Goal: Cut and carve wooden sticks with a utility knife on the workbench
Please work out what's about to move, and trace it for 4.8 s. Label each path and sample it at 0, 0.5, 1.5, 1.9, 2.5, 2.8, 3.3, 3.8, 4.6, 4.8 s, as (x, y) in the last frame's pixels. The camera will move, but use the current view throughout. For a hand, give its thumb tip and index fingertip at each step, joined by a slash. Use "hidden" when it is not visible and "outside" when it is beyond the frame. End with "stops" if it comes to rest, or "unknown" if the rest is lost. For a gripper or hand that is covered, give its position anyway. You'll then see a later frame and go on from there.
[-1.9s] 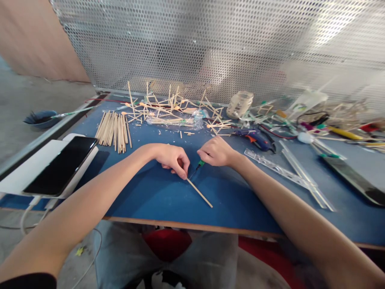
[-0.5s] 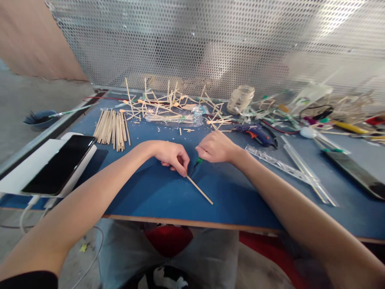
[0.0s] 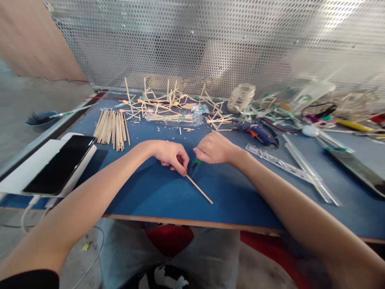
green utility knife: (197, 162) (196, 164) (197, 164) (194, 169) (195, 166) (195, 166) (194, 168) (193, 168) (195, 170) (197, 168)

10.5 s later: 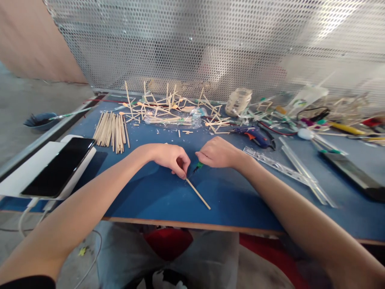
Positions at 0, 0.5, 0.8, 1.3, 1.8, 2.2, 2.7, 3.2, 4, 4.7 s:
green utility knife: (199, 165) (196, 173) (196, 174) (201, 166) (204, 166) (202, 165) (197, 171) (199, 169) (198, 171) (202, 165)

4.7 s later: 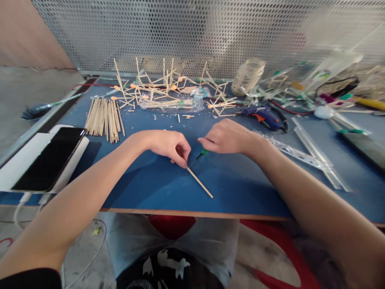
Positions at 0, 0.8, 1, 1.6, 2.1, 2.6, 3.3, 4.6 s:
green utility knife: (203, 152) (199, 158) (201, 154) (197, 157) (199, 154) (198, 154) (201, 153) (202, 152)
right hand: (197, 144)/(211, 150) (197, 144)/(209, 150) (197, 142)/(210, 149) (194, 143)/(206, 149) (193, 143)/(204, 148) (193, 142)/(205, 147) (194, 145)/(208, 150) (196, 143)/(211, 149)

